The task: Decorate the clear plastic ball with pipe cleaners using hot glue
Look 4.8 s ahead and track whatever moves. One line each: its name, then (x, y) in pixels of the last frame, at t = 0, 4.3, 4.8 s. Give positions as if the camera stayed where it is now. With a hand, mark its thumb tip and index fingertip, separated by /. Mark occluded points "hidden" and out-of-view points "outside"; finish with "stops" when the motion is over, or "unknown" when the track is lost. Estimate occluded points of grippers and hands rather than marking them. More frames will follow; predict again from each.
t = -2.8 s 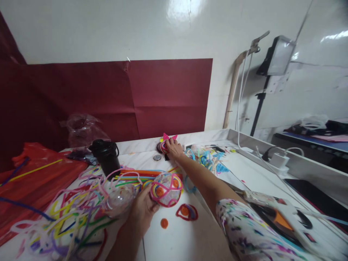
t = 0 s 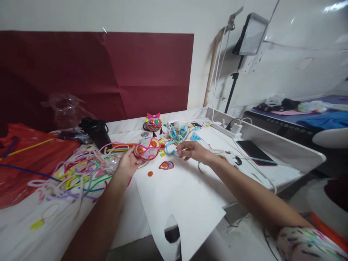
clear plastic ball with pink pipe cleaner trim and orange eyes: (147, 149) (149, 158) (151, 158)
light blue pipe cleaner triangle piece: (196, 137) (171, 140) (171, 141)
left hand: (137, 147)/(137, 148) (140, 155)/(140, 154) (139, 155)/(140, 153)
right hand: (178, 155)/(178, 152) (173, 143)/(174, 139) (173, 141)/(175, 137)

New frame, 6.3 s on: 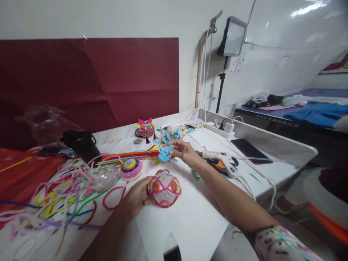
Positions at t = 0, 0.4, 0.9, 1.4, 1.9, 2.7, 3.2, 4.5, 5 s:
clear plastic ball with pink pipe cleaner trim and orange eyes: (161, 187) (162, 189) (160, 194) stops
light blue pipe cleaner triangle piece: (165, 153) (165, 155) (163, 160) (163, 161) (164, 163) (160, 164) (159, 165) (157, 168) (155, 167)
right hand: (168, 155)/(168, 147) (167, 156)/(167, 149) (167, 160)/(165, 152) (165, 162)/(165, 154) (164, 164)/(164, 157) (163, 173)/(156, 173) (165, 173)/(162, 169) (163, 172)/(161, 173) (164, 175)/(165, 176)

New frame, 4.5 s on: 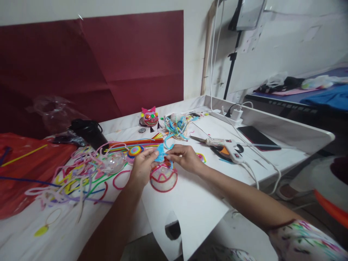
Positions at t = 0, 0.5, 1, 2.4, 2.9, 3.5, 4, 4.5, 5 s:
left hand: (162, 152)/(159, 150) (160, 151)/(158, 151) (159, 151)/(157, 147) (160, 152)/(157, 150) (161, 153)/(155, 151) (155, 147)/(157, 151) (161, 153)/(158, 153) (159, 151)/(155, 151) (159, 150)/(155, 149)
right hand: (166, 157)/(164, 158) (167, 159)/(168, 161) (162, 157)/(163, 160) (162, 158)/(162, 158) (159, 157)/(161, 157) (167, 153)/(169, 154) (166, 153)/(168, 154) (162, 156)/(167, 157) (162, 155)/(167, 156)

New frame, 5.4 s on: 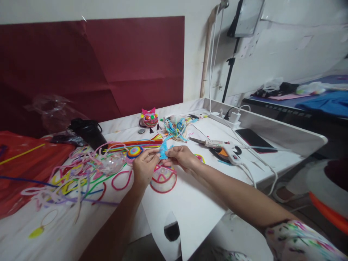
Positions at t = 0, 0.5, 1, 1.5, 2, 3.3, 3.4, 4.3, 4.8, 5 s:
left hand: (161, 155)/(158, 151) (161, 154)/(160, 154) (162, 155)/(158, 155) (161, 156)/(153, 153) (163, 154)/(160, 154) (161, 151)/(159, 153) (159, 150)/(159, 154) (167, 156)/(163, 154) stops

